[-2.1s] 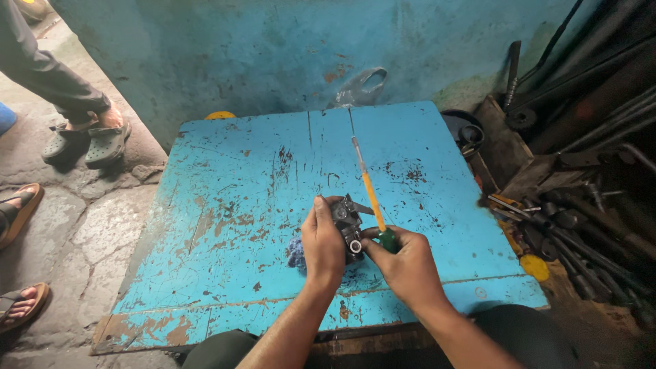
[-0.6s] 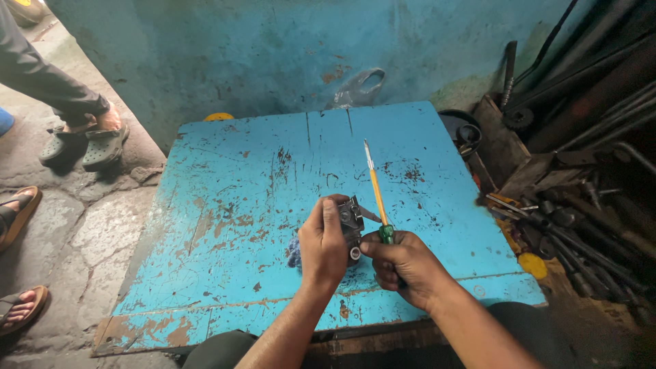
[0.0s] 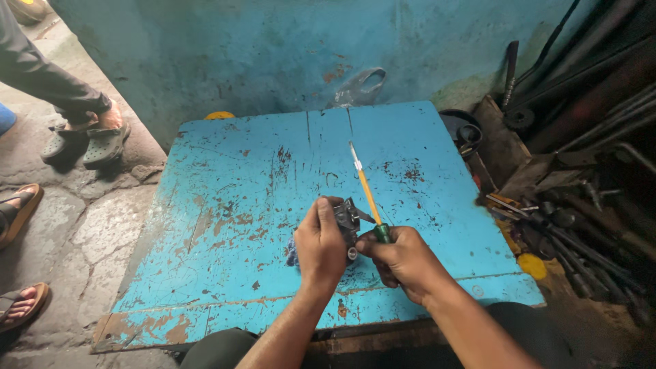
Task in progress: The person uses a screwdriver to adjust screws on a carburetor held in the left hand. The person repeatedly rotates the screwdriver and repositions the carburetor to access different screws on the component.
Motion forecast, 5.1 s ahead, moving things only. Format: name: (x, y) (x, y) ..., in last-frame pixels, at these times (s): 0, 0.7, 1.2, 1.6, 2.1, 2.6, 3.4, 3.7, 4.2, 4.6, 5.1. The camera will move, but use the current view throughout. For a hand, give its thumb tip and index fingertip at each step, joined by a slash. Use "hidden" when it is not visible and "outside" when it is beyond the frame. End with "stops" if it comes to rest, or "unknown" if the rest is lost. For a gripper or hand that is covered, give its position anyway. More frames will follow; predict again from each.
dark metal carburetor: (345, 225) (264, 207) (257, 203) (256, 202) (267, 204) (291, 213) (345, 228) (346, 228) (329, 223) (303, 214) (299, 215)
green-handled screwdriver with yellow shaft: (374, 210) (331, 243) (331, 246) (331, 247) (341, 257) (351, 273) (389, 247) (389, 246) (380, 248) (368, 272) (357, 277)
left hand: (323, 201)/(339, 205) (217, 191)/(251, 183) (206, 190)/(238, 179) (207, 191)/(239, 180) (222, 190)/(255, 180) (258, 189)/(284, 187) (325, 203)/(342, 206) (326, 205)/(342, 207) (296, 198)/(326, 201) (264, 194)/(295, 192) (260, 192)/(291, 188)
right hand: (360, 244)/(367, 252) (341, 264)/(340, 245) (338, 268)/(340, 248) (341, 270)/(339, 251) (344, 275)/(350, 273) (337, 282)/(349, 280) (361, 245)/(360, 251) (361, 247)/(363, 255) (363, 242)/(357, 245) (353, 266)/(350, 262) (345, 269)/(339, 279)

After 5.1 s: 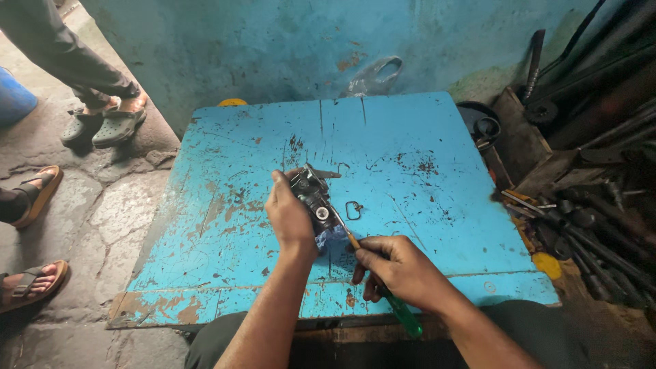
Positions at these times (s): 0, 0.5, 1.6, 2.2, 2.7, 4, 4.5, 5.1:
dark metal carburetor: (313, 199) (315, 199) (329, 201) (339, 208) (303, 196) (296, 191) stops
green-handled screwdriver with yellow shaft: (369, 263) (372, 268) (377, 281) (407, 271) (464, 246) (387, 215) (398, 220) (390, 219)
left hand: (274, 174)/(305, 172) (276, 173)/(308, 173) (295, 175)/(323, 177) (302, 180)/(333, 182) (261, 172)/(295, 167) (248, 167)/(286, 161) stops
right hand: (357, 256)/(350, 265) (358, 256)/(349, 264) (355, 252)/(362, 264) (363, 243)/(361, 244) (419, 209)/(424, 206) (357, 213)/(360, 196) (363, 210)/(362, 199) (357, 214)/(364, 207)

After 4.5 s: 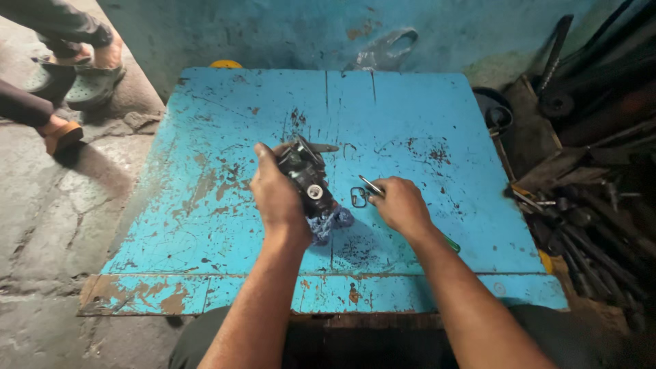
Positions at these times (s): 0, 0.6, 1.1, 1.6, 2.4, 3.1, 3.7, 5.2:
left hand: (256, 148)/(297, 143) (255, 146)/(299, 144) (256, 146)/(299, 143) (257, 148)/(300, 145) (259, 149)/(301, 146) (258, 151)/(302, 149) (260, 152)/(302, 151) (241, 161)/(299, 142)
right hand: (371, 200)/(370, 187) (364, 203)/(372, 196) (363, 196)/(363, 189) (364, 193)/(363, 185) (362, 193)/(361, 186) (368, 192)/(357, 182) (363, 189)/(360, 183) (368, 197)/(369, 194)

